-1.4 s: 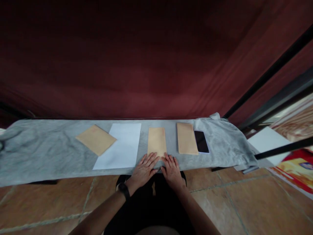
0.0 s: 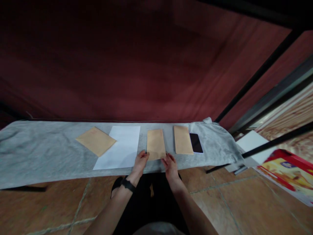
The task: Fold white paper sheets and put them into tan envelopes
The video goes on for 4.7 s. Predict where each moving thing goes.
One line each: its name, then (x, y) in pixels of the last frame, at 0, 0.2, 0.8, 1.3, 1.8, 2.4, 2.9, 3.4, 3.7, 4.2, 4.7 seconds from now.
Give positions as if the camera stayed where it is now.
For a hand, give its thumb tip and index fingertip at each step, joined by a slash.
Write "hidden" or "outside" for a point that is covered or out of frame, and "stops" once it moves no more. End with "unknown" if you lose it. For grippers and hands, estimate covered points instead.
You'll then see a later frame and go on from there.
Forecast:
tan envelope: (156, 144) (156, 145) (182, 134) (184, 139) stops
white paper sheet: (120, 147) (120, 147) (120, 147) (120, 147) (120, 147) (120, 147) (120, 148) (121, 147) (132, 150) (153, 148) (150, 150)
right hand: (167, 157)/(167, 155) (162, 157)/(162, 160) (182, 148)/(184, 152) (186, 150)/(188, 154) (187, 151)/(186, 155) (172, 157)/(170, 157) (167, 160)/(164, 157) (167, 160)/(164, 157) (167, 157)/(165, 155) (166, 156)/(166, 150) (165, 153)/(163, 150)

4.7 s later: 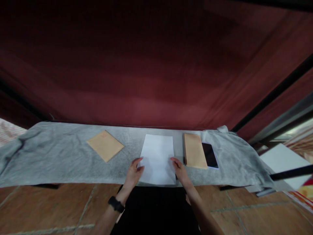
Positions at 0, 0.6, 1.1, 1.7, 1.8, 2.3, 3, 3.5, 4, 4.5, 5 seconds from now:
white paper sheet: (158, 159) (156, 159) (157, 153) stops
left hand: (143, 167)/(143, 160) (134, 167)/(138, 163) (142, 162)/(143, 162) (143, 160)/(143, 164) (143, 161)/(143, 165) (142, 164)/(143, 167) (142, 158)/(142, 162) (143, 158)/(141, 161) (143, 158)/(141, 160) (143, 158)/(141, 160) (142, 158)/(145, 152)
right hand: (174, 163)/(171, 160) (172, 172)/(167, 164) (172, 163)/(170, 160) (172, 158)/(174, 153) (173, 159)/(174, 155) (174, 161)/(173, 162) (173, 155)/(174, 150) stops

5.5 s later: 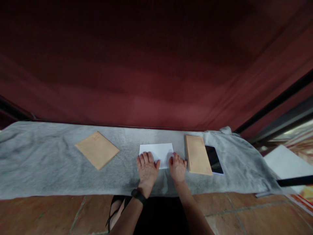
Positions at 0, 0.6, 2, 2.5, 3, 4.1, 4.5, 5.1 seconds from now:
left hand: (157, 161)/(149, 153) (157, 162)/(148, 153) (160, 164)/(148, 153) (152, 164)/(145, 155) (163, 166)/(161, 155) (153, 163)/(153, 153) (156, 164)/(150, 153) (167, 177)/(166, 163)
right hand: (173, 159)/(173, 156) (173, 158)/(174, 154) (168, 164)/(168, 155) (168, 167)/(170, 157) (169, 168)/(169, 157) (158, 156)/(159, 148) (165, 158)/(169, 148) (166, 158)/(169, 149)

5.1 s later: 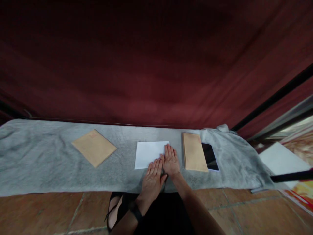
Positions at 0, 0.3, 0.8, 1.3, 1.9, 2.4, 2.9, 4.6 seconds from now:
left hand: (164, 174)/(163, 161) (160, 179)/(158, 164) (153, 179)/(153, 165) (148, 178)/(145, 165) (165, 163)/(165, 154) (141, 163)/(138, 154) (140, 161)/(137, 154) (138, 163)/(139, 150)
right hand: (163, 155)/(166, 146) (162, 155)/(166, 146) (158, 163)/(159, 153) (165, 174)/(166, 163) (166, 175)/(165, 165) (166, 175)/(166, 164) (167, 174)/(166, 163) (174, 168)/(174, 162)

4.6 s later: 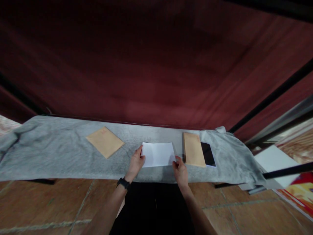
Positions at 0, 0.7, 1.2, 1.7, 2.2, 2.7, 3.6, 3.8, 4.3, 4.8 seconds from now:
left hand: (142, 157)/(143, 146) (158, 165)/(161, 156) (155, 166)/(152, 156) (146, 166)/(143, 156) (162, 164)/(162, 153) (164, 155)/(161, 146) (160, 161)/(156, 149) (158, 160)/(156, 150) (160, 161)/(158, 151) (155, 165)/(163, 157)
right hand: (174, 163)/(175, 158) (163, 163)/(162, 155) (163, 166)/(165, 156) (168, 167)/(172, 156) (169, 167)/(172, 157) (169, 166)/(173, 156) (167, 164)/(169, 154) (162, 163)/(162, 155) (166, 164)/(167, 155) (172, 164)/(174, 155)

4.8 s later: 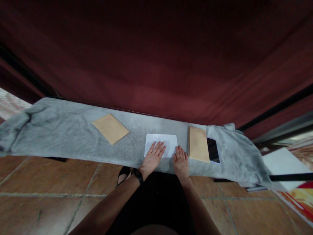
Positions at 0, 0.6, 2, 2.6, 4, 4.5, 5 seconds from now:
left hand: (158, 155)/(166, 148) (160, 169)/(164, 158) (154, 167)/(155, 156) (163, 168)/(164, 156) (159, 138)/(160, 138) (155, 140)/(151, 141) (151, 144)/(153, 143)
right hand: (175, 156)/(177, 148) (178, 156)/(179, 148) (172, 165)/(173, 155) (171, 165)/(171, 156) (171, 165)/(171, 156) (176, 156)/(176, 149) (177, 149)/(175, 147)

